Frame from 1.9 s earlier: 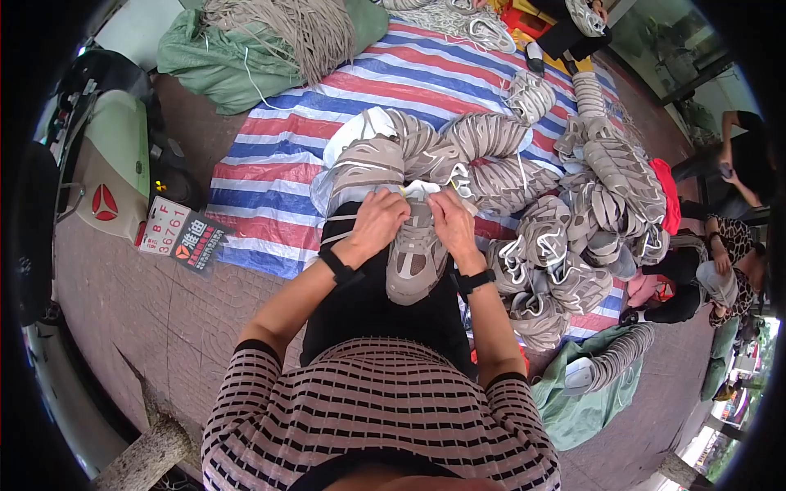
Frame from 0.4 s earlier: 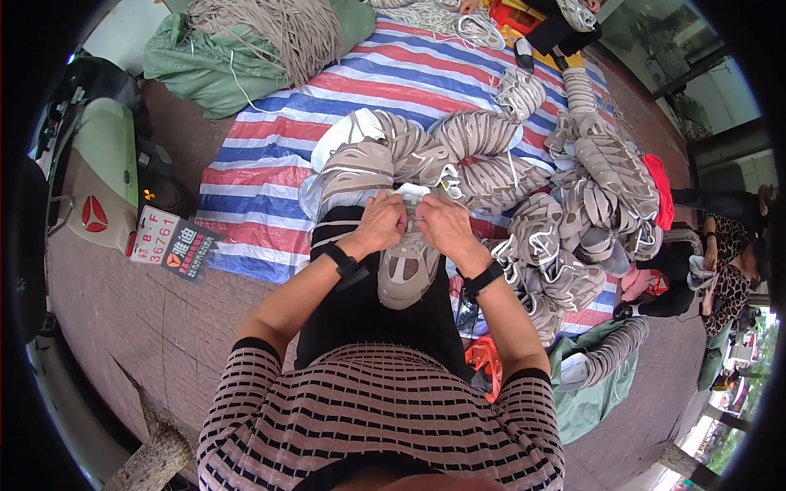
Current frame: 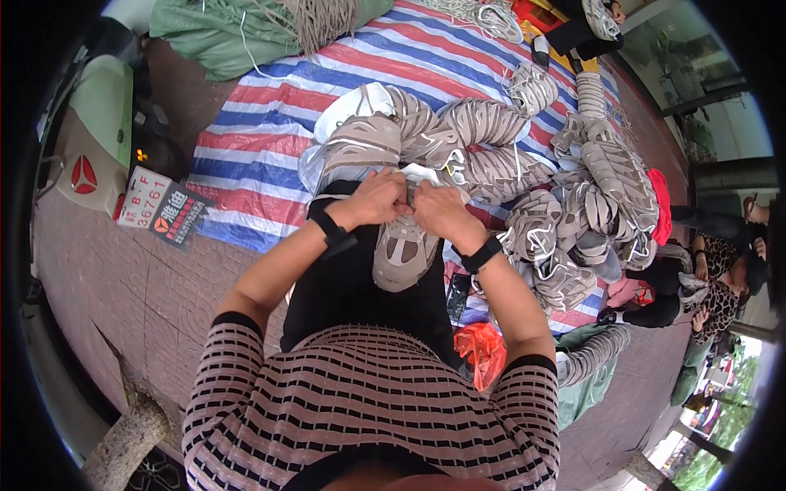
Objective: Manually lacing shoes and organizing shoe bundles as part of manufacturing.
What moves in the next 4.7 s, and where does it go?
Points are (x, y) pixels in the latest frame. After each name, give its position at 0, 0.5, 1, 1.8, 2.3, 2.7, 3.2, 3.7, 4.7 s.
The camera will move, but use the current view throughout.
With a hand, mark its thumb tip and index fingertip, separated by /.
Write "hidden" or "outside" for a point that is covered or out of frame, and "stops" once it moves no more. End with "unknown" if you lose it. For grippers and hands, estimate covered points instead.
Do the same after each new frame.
taupe sneaker upper: (407, 237) (410, 230) (412, 233) (410, 221) (412, 219) (409, 214) (408, 237) (408, 233) (406, 228)
left hand: (400, 213)/(394, 205) (394, 202)/(399, 198) (409, 207)/(413, 200) (407, 285)/(408, 281) (406, 285)/(407, 280) (414, 279)/(427, 272) (397, 199)/(400, 190) (363, 196)/(367, 188) (172, 227)/(176, 225)
right hand: (423, 209)/(424, 202) (634, 293)/(642, 274) (543, 217)/(534, 215) (436, 197)/(430, 190) (435, 205)/(433, 207) (423, 204)/(424, 202) (419, 206)/(418, 205) (406, 224)/(409, 206) (598, 274)/(590, 270)

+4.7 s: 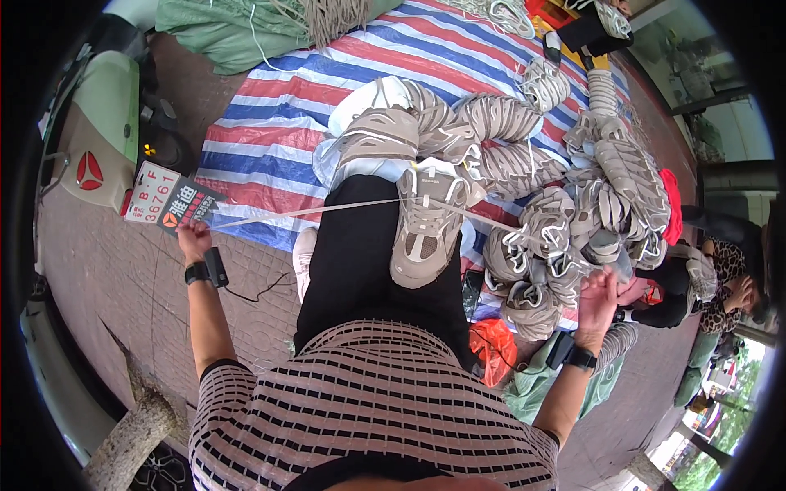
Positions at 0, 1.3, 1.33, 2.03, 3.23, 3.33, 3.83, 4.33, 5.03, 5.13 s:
taupe shoelace: (429, 209) (421, 205) (421, 205) (433, 207) (455, 204) (454, 203) (449, 208) (446, 209) (426, 201) (426, 201)
left hand: (188, 216)/(192, 215) (409, 205)/(409, 202) (408, 204)/(408, 200) (408, 198)/(400, 204) (425, 196)/(420, 194) (420, 194)/(415, 193) (415, 187)/(411, 186) (442, 201)/(443, 193) (315, 190)/(299, 196) (356, 185)/(343, 188)
right hand: (613, 278)/(605, 273) (429, 198)/(423, 192) (428, 199)/(423, 193) (519, 166)/(514, 161) (580, 206)/(577, 203) (582, 208)/(579, 205) (624, 246)/(623, 238) (547, 202)/(539, 202) (463, 202)/(458, 207) (464, 197)/(460, 200)

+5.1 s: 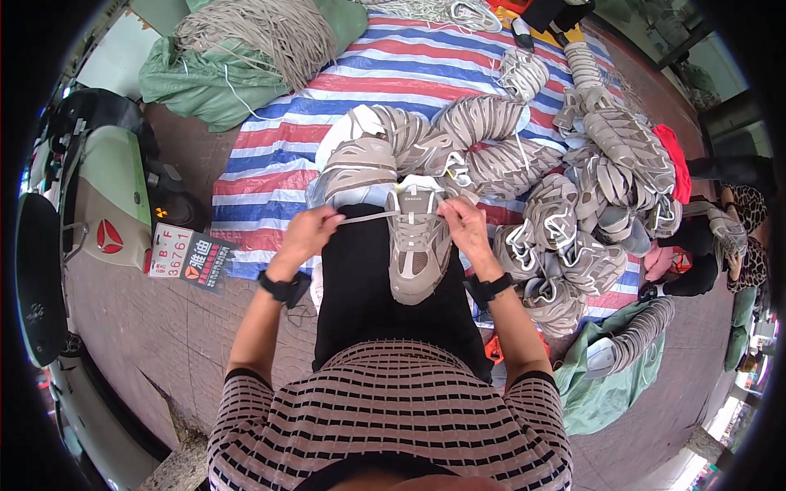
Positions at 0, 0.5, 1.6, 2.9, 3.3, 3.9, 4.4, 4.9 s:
taupe sneaker upper: (419, 241) (420, 248) (432, 250) (452, 213) (455, 197) (455, 188) stops
taupe shoelace: (410, 218) (423, 227) (444, 227) (418, 200) (404, 205) stops
left hand: (341, 218)/(330, 224) (422, 211)/(420, 205) (443, 217)/(442, 212) (311, 186)/(304, 189) (272, 189)/(261, 196) (256, 198)/(243, 208) stops
right hand: (446, 205)/(445, 209) (445, 218)/(442, 223) (463, 215)/(468, 206) (470, 182)/(469, 172) (471, 170)/(471, 162) stops

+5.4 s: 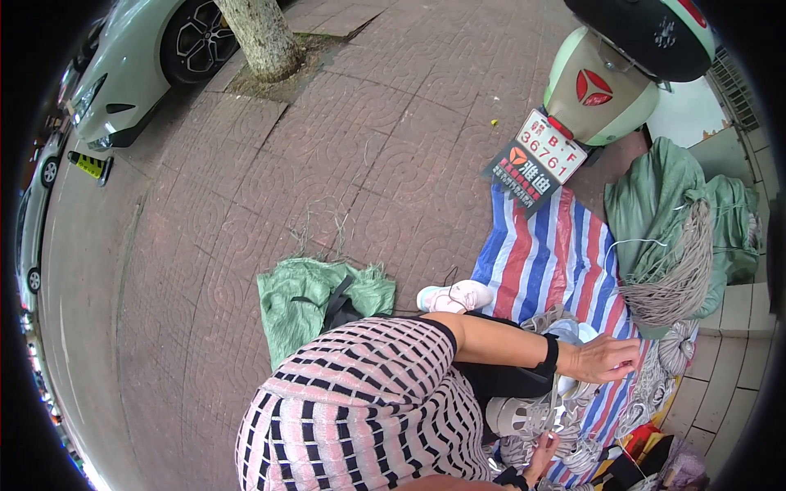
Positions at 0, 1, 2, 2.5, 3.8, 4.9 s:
taupe sneaker upper: (528, 417) (517, 402) (517, 408) stops
taupe shoelace: (551, 408) (546, 397) (538, 405) (548, 408) (535, 392) (522, 412)
left hand: (629, 369)/(630, 364) (619, 304)/(619, 305) (615, 258)/(615, 263) (638, 278)/(637, 281) (619, 239)/(624, 246) (538, 387)/(539, 386)
right hand: (546, 434)/(549, 433) (550, 410)/(557, 412) (538, 425)/(541, 425) (532, 424)/(536, 422) (525, 390)/(529, 389) outside

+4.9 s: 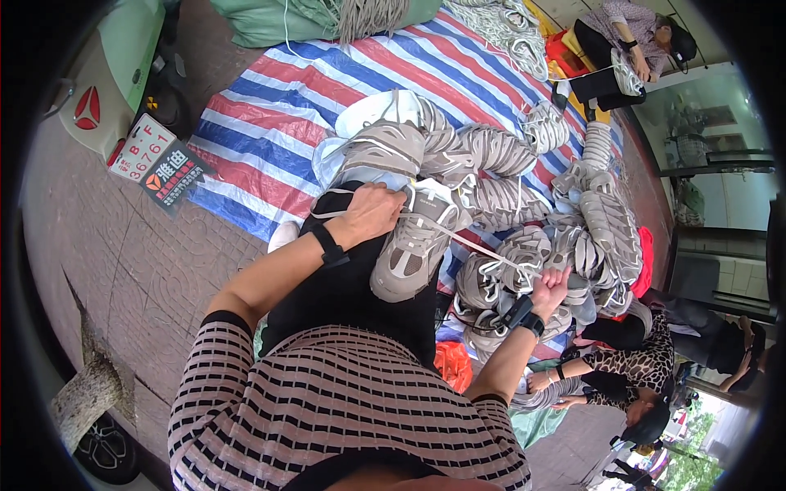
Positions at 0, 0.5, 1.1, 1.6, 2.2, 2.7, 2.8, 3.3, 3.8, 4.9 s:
taupe sneaker upper: (414, 243) (404, 246) (388, 229) (402, 234) (413, 243) (411, 249) (410, 247) (411, 241) (411, 247) (409, 250)
taupe shoelace: (430, 225) (401, 221) (394, 200) (424, 209) (427, 222) (427, 226) (423, 228) (418, 214) (422, 227) (422, 230)
left hand: (395, 207)/(395, 205) (388, 207)/(385, 205) (379, 204)/(376, 190) (386, 185)/(380, 187) (406, 205)/(400, 207) (429, 210)/(429, 204) (430, 207)/(431, 203) (292, 167)/(265, 173) (428, 209)/(425, 204) (425, 218)/(430, 214)
right hand: (569, 268)/(564, 271) (409, 205)/(405, 200) (390, 196)/(391, 191) (492, 205)/(487, 194) (562, 252)/(561, 247) (464, 224)/(455, 221) (448, 223)/(438, 224) (453, 225)/(444, 223) (443, 225)/(437, 227) (444, 227)/(434, 233)

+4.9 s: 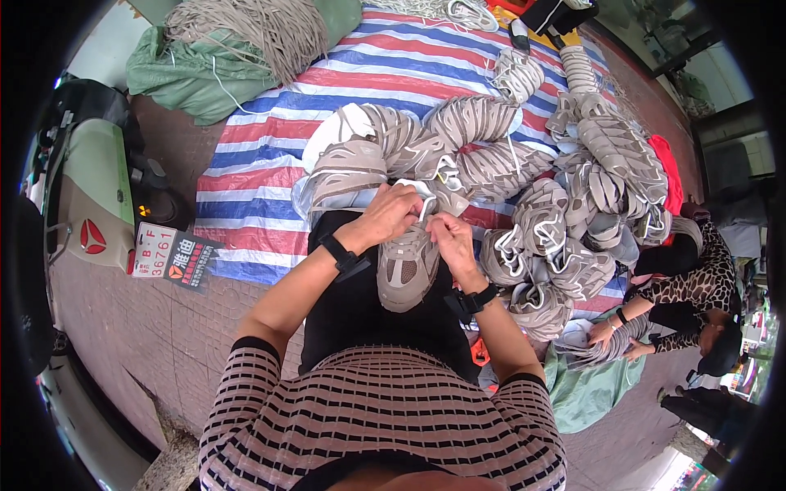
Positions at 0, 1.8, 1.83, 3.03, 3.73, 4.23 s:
taupe shoelace: (414, 232) (374, 201) (375, 201) (396, 215) (403, 224) (395, 217)
left hand: (412, 219)/(414, 213) (209, 118)/(209, 120) (212, 119)/(213, 120) (260, 205)/(264, 195) (378, 214)/(376, 214) (376, 213)/(371, 217)
right hand: (434, 220)/(428, 230) (422, 225)/(424, 212) (422, 224)/(423, 213) (474, 220)/(464, 222) (469, 175)/(463, 171) (394, 210)/(390, 206)

